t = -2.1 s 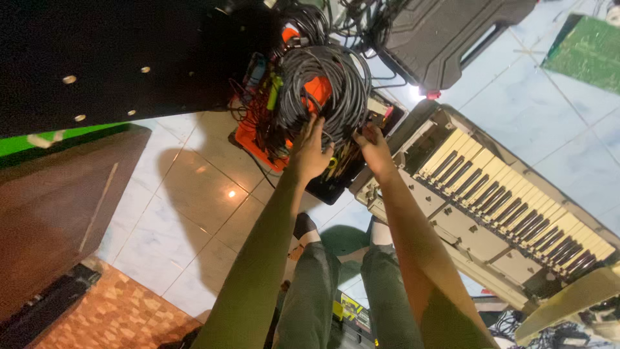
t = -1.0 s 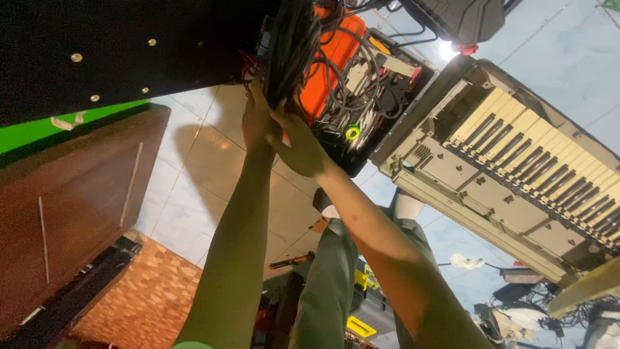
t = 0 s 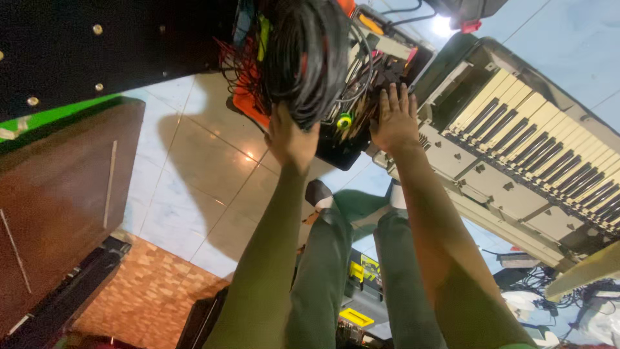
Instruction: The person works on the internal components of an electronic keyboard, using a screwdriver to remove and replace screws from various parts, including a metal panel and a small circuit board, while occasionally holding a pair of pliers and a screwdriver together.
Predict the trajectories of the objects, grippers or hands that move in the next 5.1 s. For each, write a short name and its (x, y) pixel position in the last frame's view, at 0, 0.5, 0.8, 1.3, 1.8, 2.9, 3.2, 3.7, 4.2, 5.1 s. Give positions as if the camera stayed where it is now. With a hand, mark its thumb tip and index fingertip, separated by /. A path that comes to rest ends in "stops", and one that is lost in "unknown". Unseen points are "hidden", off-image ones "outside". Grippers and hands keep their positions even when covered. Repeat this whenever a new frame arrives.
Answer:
large coil of black cable: (306, 60) (318, 69) (315, 80) (325, 87) (360, 110) (381, 156) (367, 147) stops
left hand: (318, 118)/(279, 100) (325, 130)/(304, 109) (313, 145)/(301, 126) (334, 150)/(325, 142) (378, 183)/(371, 174) (384, 224)/(372, 211) (368, 234)/(359, 207) (321, 315)/(321, 304) outside unknown
right hand: (374, 123)/(385, 91) (374, 123)/(385, 109) (373, 143)/(378, 128) (336, 121)/(372, 108) (390, 141)/(397, 130) (402, 188)/(400, 180) (379, 181)/(387, 171) (387, 256)/(387, 243) outside unknown

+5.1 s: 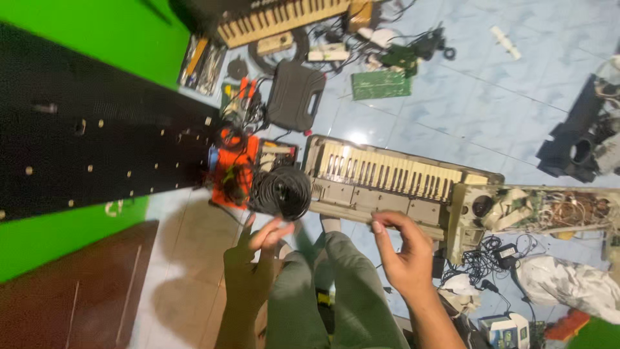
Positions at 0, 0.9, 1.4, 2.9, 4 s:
left hand: (273, 235)/(284, 227) (195, 341)/(224, 305) outside outside outside
right hand: (377, 227)/(377, 220) outside outside outside outside

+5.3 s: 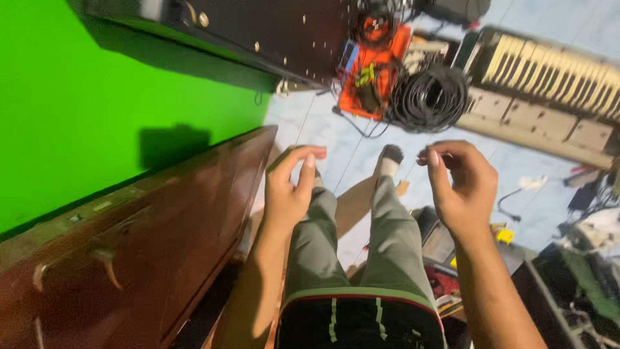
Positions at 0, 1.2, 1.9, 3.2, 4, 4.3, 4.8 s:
black-handled screwdriver: hidden hidden (336, 117) (499, 266) outside outside outside
left hand: (311, 158)/(319, 152) (328, 110)/(329, 99) (332, 123)/(333, 112) (523, 259)/(532, 233) outside outside outside
right hand: (431, 157)/(432, 152) (332, 108)/(331, 108) (332, 115)/(333, 113) (469, 267)/(489, 251) outside outside outside

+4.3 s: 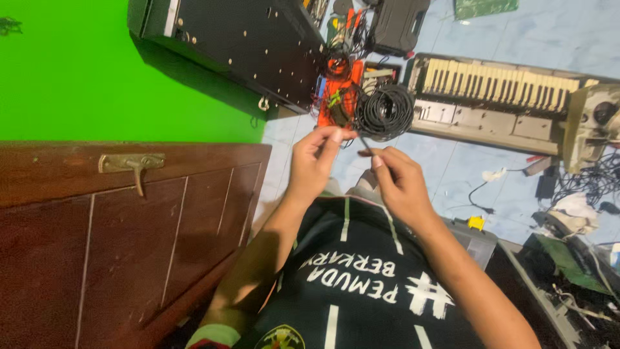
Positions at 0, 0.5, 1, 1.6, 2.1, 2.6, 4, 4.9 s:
black-handled screwdriver: (367, 148) (388, 137) (367, 76) (414, 37) (543, 20) outside outside outside
left hand: (339, 137)/(348, 135) (376, 124)/(378, 118) (364, 77)/(369, 65) (399, 51)/(404, 37) (522, 38)/(528, 19) outside outside outside
right hand: (373, 160)/(362, 155) (390, 152)/(390, 140) (371, 95)/(372, 87) (398, 73)/(408, 59) (521, 51)/(533, 37) outside outside outside

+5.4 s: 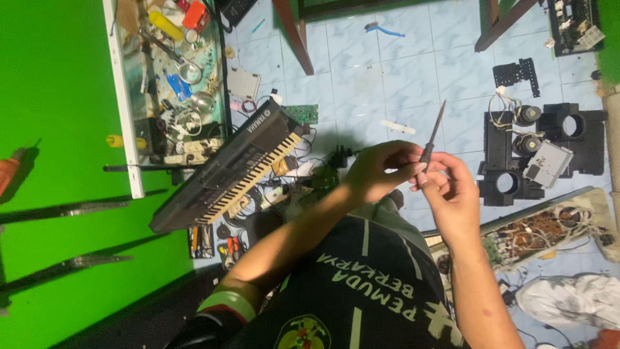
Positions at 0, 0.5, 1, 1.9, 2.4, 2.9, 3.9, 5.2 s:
black-handled screwdriver: (431, 142) (502, 101) outside outside outside outside outside outside
left hand: (418, 170)/(422, 155) (492, 122)/(497, 102) (509, 14)/outside outside outside outside outside outside
right hand: (420, 178)/(429, 157) (486, 137)/(495, 125) (505, 32)/(513, 19) outside outside outside outside outside

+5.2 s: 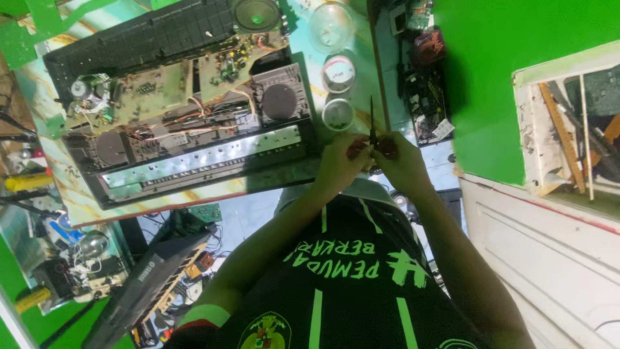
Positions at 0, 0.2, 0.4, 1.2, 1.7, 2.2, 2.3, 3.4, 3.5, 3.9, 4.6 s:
left hand: (370, 149)/(366, 138) (382, 151)/(379, 139) (381, 150)/(378, 136) (374, 147)/(372, 138) (249, 222)/(232, 203) outside outside outside outside outside outside
right hand: (374, 153)/(378, 142) (381, 143)/(386, 133) (380, 138)/(380, 129) (385, 133)/(385, 126) (320, 171)/(313, 166) (128, 284)/(139, 284) (113, 296)/(123, 294) outside outside outside outside

